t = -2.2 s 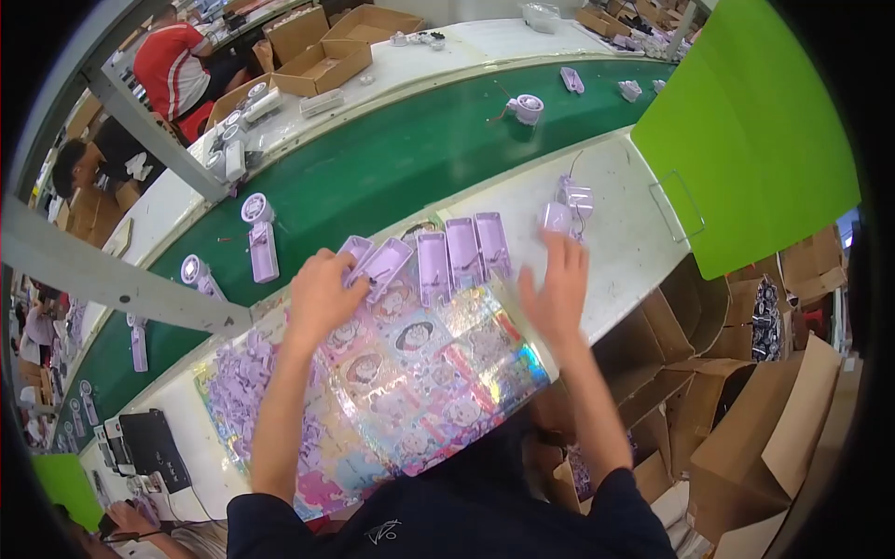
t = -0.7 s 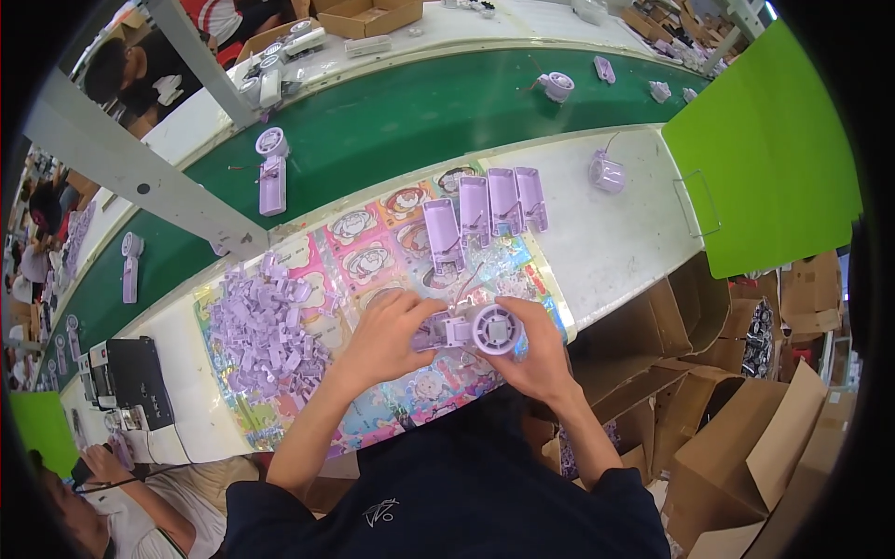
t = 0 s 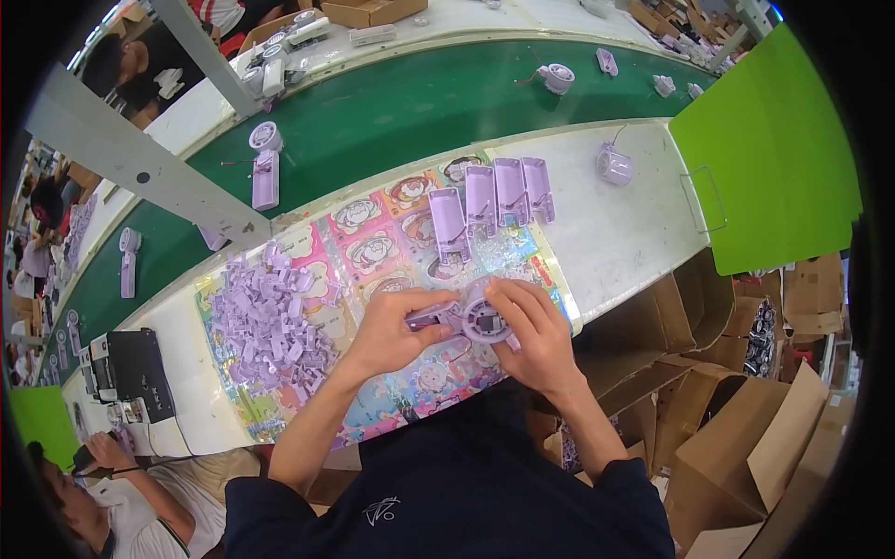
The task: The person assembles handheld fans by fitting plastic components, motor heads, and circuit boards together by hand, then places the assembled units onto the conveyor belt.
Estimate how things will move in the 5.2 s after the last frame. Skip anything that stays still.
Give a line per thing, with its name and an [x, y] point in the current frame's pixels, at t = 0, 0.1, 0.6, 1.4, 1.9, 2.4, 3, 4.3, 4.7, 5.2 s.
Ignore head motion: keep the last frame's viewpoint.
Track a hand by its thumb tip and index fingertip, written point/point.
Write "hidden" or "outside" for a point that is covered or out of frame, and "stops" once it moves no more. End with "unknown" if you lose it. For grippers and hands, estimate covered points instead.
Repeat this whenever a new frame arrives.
round purple fan motor head: [487, 313] [484, 302] [354, 102] [341, 102] [337, 101] [310, 115] stops
purple fan handle shell: [431, 317] [430, 304] [355, 145] [336, 146] [333, 148] [308, 159] stops
round purple fan motor head: [557, 78] [557, 78] [557, 78] [557, 78] [557, 78] [557, 78] [557, 78] [433, 293] [425, 339] [404, 326]
left hand: [449, 332]/[456, 298] [446, 317]/[451, 283] [362, 126]/[352, 130] [342, 126]/[333, 129] [330, 129]/[322, 132] [316, 122]/[310, 121] [425, 170]/[426, 168] [440, 314]/[407, 271] [433, 356]/[414, 313] [416, 339]/[388, 300]
right hand: [498, 330]/[490, 286] [495, 316]/[497, 272] [504, 280]/[512, 263] stops

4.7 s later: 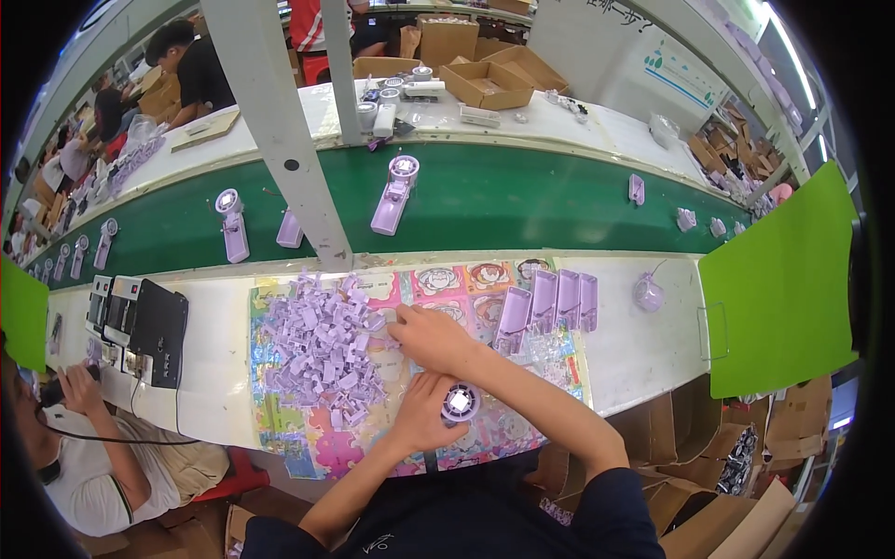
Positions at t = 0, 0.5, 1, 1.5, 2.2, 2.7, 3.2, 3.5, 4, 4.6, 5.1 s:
round purple fan motor head: [457, 402] [445, 386] [451, 391] [458, 401] [522, 413] [558, 391] [568, 387] [564, 382] [568, 377] [464, 175] [446, 173]
purple fan handle shell: [513, 319] [513, 319] [513, 319] [513, 319] [513, 319] [510, 334] [497, 365] [501, 372] [507, 365] [437, 217] [430, 214]
small purple plastic hinge piece: hidden [453, 319] [478, 358] [470, 380] [534, 384] [554, 372] [553, 373] [540, 376] [545, 368] [456, 193] [441, 192]
left hand: [462, 419]/[459, 377] [452, 401]/[443, 360] [448, 401]/[445, 364] [448, 401]/[437, 378] [495, 371]/[500, 360] [491, 337]/[517, 317] [484, 389]/[498, 350] [492, 395]/[503, 356] [500, 382]/[508, 356] [442, 197]/[435, 195] [430, 197]/[420, 196]
right hand: [409, 346]/[398, 332] [460, 336]/[454, 305] [478, 371]/[470, 347] [462, 392]/[454, 368] [526, 387]/[519, 377] [526, 393]/[555, 366] [533, 409]/[550, 371] [533, 407]/[527, 371] [542, 399]/[528, 364] [524, 363]/[532, 348] [528, 361]/[532, 351]

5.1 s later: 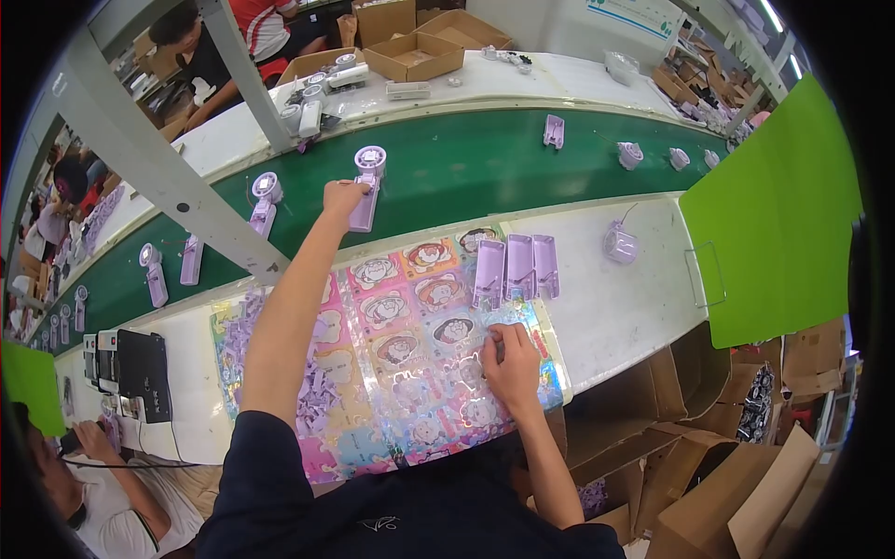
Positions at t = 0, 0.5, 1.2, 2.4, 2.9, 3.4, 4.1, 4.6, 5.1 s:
round purple fan motor head: [369, 159] [269, 193] stops
purple fan handle shell: [364, 204] [335, 205] stops
round purple fan motor head: [621, 245] [621, 245] [621, 245] [621, 245] [621, 245] [618, 253] [527, 376] [525, 367] [530, 374]
purple fan handle shell: [489, 271] [489, 271] [489, 271] [489, 271] [489, 271] [489, 271] [484, 284] [467, 305] [464, 338]
purple fan handle shell: [554, 131] [554, 131] [554, 131] [536, 151] [565, 259] stops
small purple plastic hinge piece: [366, 180] [340, 183] stops
left hand: [368, 185]/[360, 186] [347, 293]/[348, 265] [421, 268]/[424, 260] [427, 266]/[425, 260] [428, 261]/[425, 255] [424, 261]/[425, 254] [463, 290]/[468, 284] [458, 318]/[476, 292] [447, 351]/[467, 312]
right hand: [491, 340]/[493, 329] [490, 342]/[493, 332] [488, 341]/[491, 334] [552, 176]/[549, 169] [595, 295]/[589, 291] [609, 271]/[624, 237] [531, 400]/[515, 378] [519, 398]/[529, 360] [507, 390]/[545, 364]

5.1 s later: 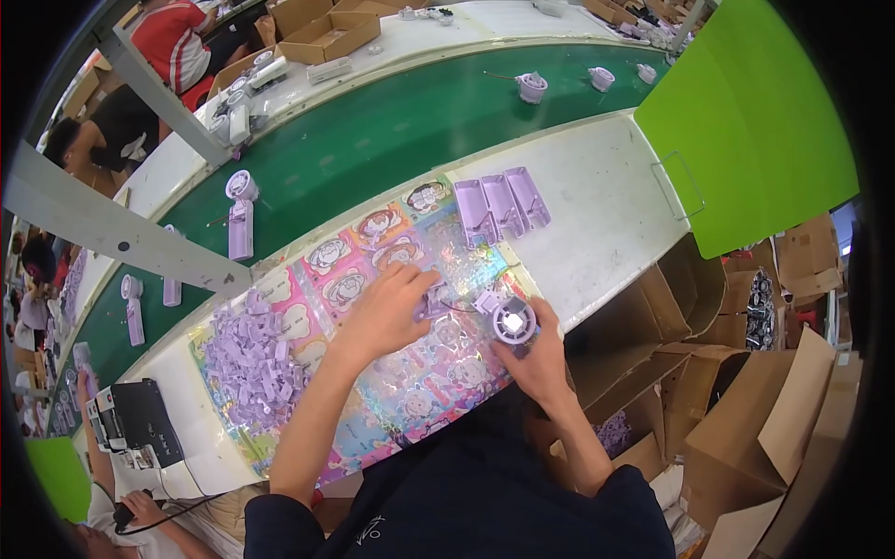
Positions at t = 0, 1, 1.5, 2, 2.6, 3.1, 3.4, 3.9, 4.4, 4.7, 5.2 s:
round purple fan motor head: [513, 321] [475, 332] [372, 173] [305, 147] [257, 168] stops
purple fan handle shell: [435, 299] [426, 323] [344, 217] [313, 192] [263, 212] stops
round purple fan motor head: [531, 87] [531, 87] [531, 87] [531, 87] [531, 87] [531, 87] [498, 92] [417, 183] [411, 315] [430, 313] [448, 309]
small purple plastic hinge piece: hidden hidden hidden hidden hidden hidden hidden hidden hidden [427, 260] [516, 264]
left hand: [421, 317]/[431, 272] [443, 342]/[448, 306] [365, 211]/[361, 196] [309, 176]/[302, 176] [390, 225]/[383, 221] [395, 230]/[390, 223] [397, 227]/[394, 221] [385, 220]/[377, 219] [353, 203]/[350, 218] [419, 228]/[418, 231] [465, 317]/[452, 291]
right hand: [495, 344]/[526, 307] [485, 340]/[469, 304] [477, 298]/[489, 266] [481, 294]/[482, 280] [477, 295]/[477, 284] [495, 128]/[494, 118] [508, 108]/[505, 79] [436, 205]/[440, 163] [413, 308]/[425, 259] [428, 283]/[422, 247] [514, 277]/[508, 260]

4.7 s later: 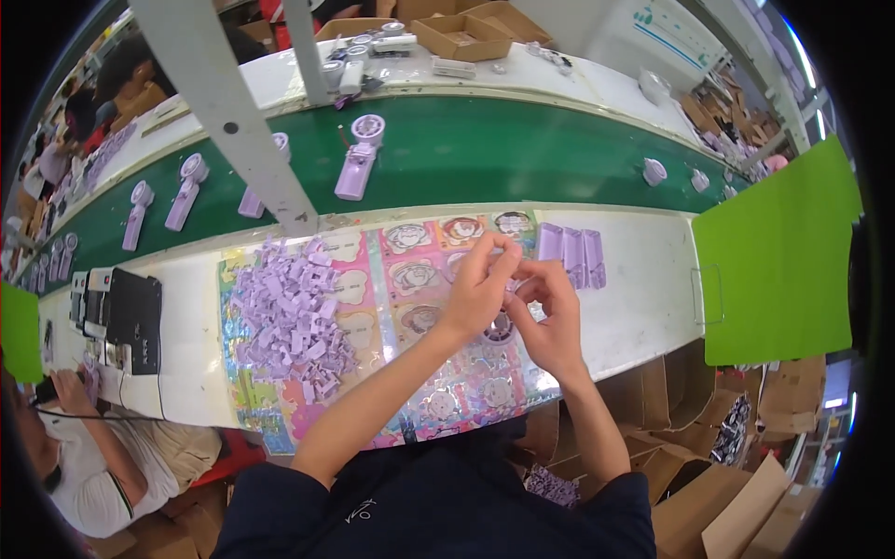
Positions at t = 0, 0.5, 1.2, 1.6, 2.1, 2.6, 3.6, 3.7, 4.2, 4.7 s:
round purple fan motor head: [498, 327] [504, 328] [456, 332] [457, 339] [445, 368] [542, 368] [548, 356] [537, 352] [540, 346] [559, 332]
purple fan handle shell: [550, 246] [550, 246] [550, 246] [550, 246] [550, 246] [550, 246] [482, 326] [475, 331] [481, 331] [486, 321]
small purple plastic hinge piece: [513, 279] [574, 310] [490, 315] [480, 324] [477, 345] [545, 337] [528, 343] [517, 342] [517, 341] [530, 329]
left hand: [519, 249]/[514, 252] [512, 342]/[511, 314] [445, 347]/[468, 303] [453, 351]/[470, 312] [446, 353]/[447, 346] [533, 269]/[539, 247] [460, 344]/[481, 307] [459, 350]/[479, 314] [484, 349]/[488, 320] [484, 335]/[489, 310]
right hand: [505, 300]/[515, 267] [562, 322]/[564, 306] [472, 334]/[478, 309] [467, 336]/[470, 312] [456, 359]/[458, 338] [535, 326]/[531, 323] [514, 367]/[540, 331] [509, 364]/[527, 327] [516, 361]/[516, 324] [520, 358]/[529, 323]

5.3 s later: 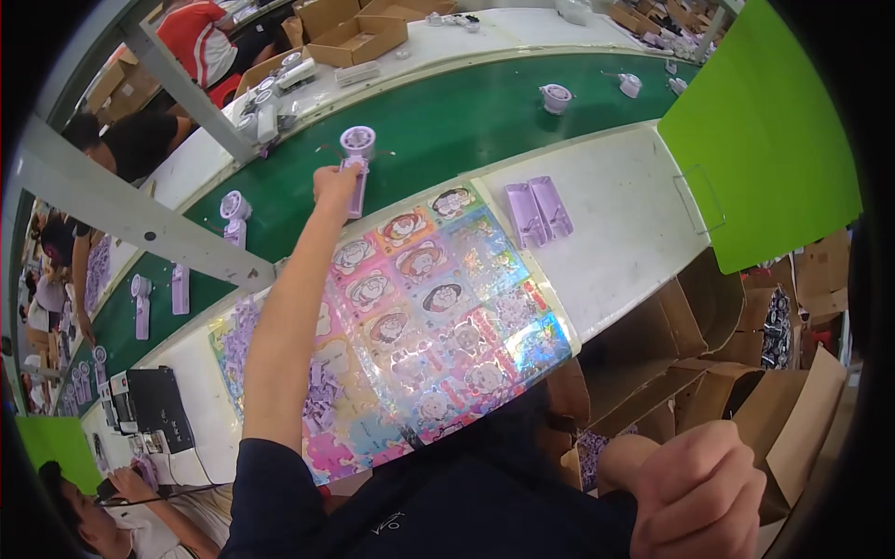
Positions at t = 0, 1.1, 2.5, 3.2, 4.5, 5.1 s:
round purple fan motor head: [358, 140] [304, 154] stops
purple fan handle shell: [354, 189] [309, 200] stops
round purple fan motor head: [555, 98] [555, 98] [555, 98] [555, 98] [404, 312] [392, 356]
small purple plastic hinge piece: [355, 164] [307, 177] stops
left hand: [354, 167]/[344, 174] [304, 306]/[298, 282] [421, 242]/[417, 240] [425, 246]/[420, 242] [460, 315]/[435, 280] [450, 359]/[433, 327]

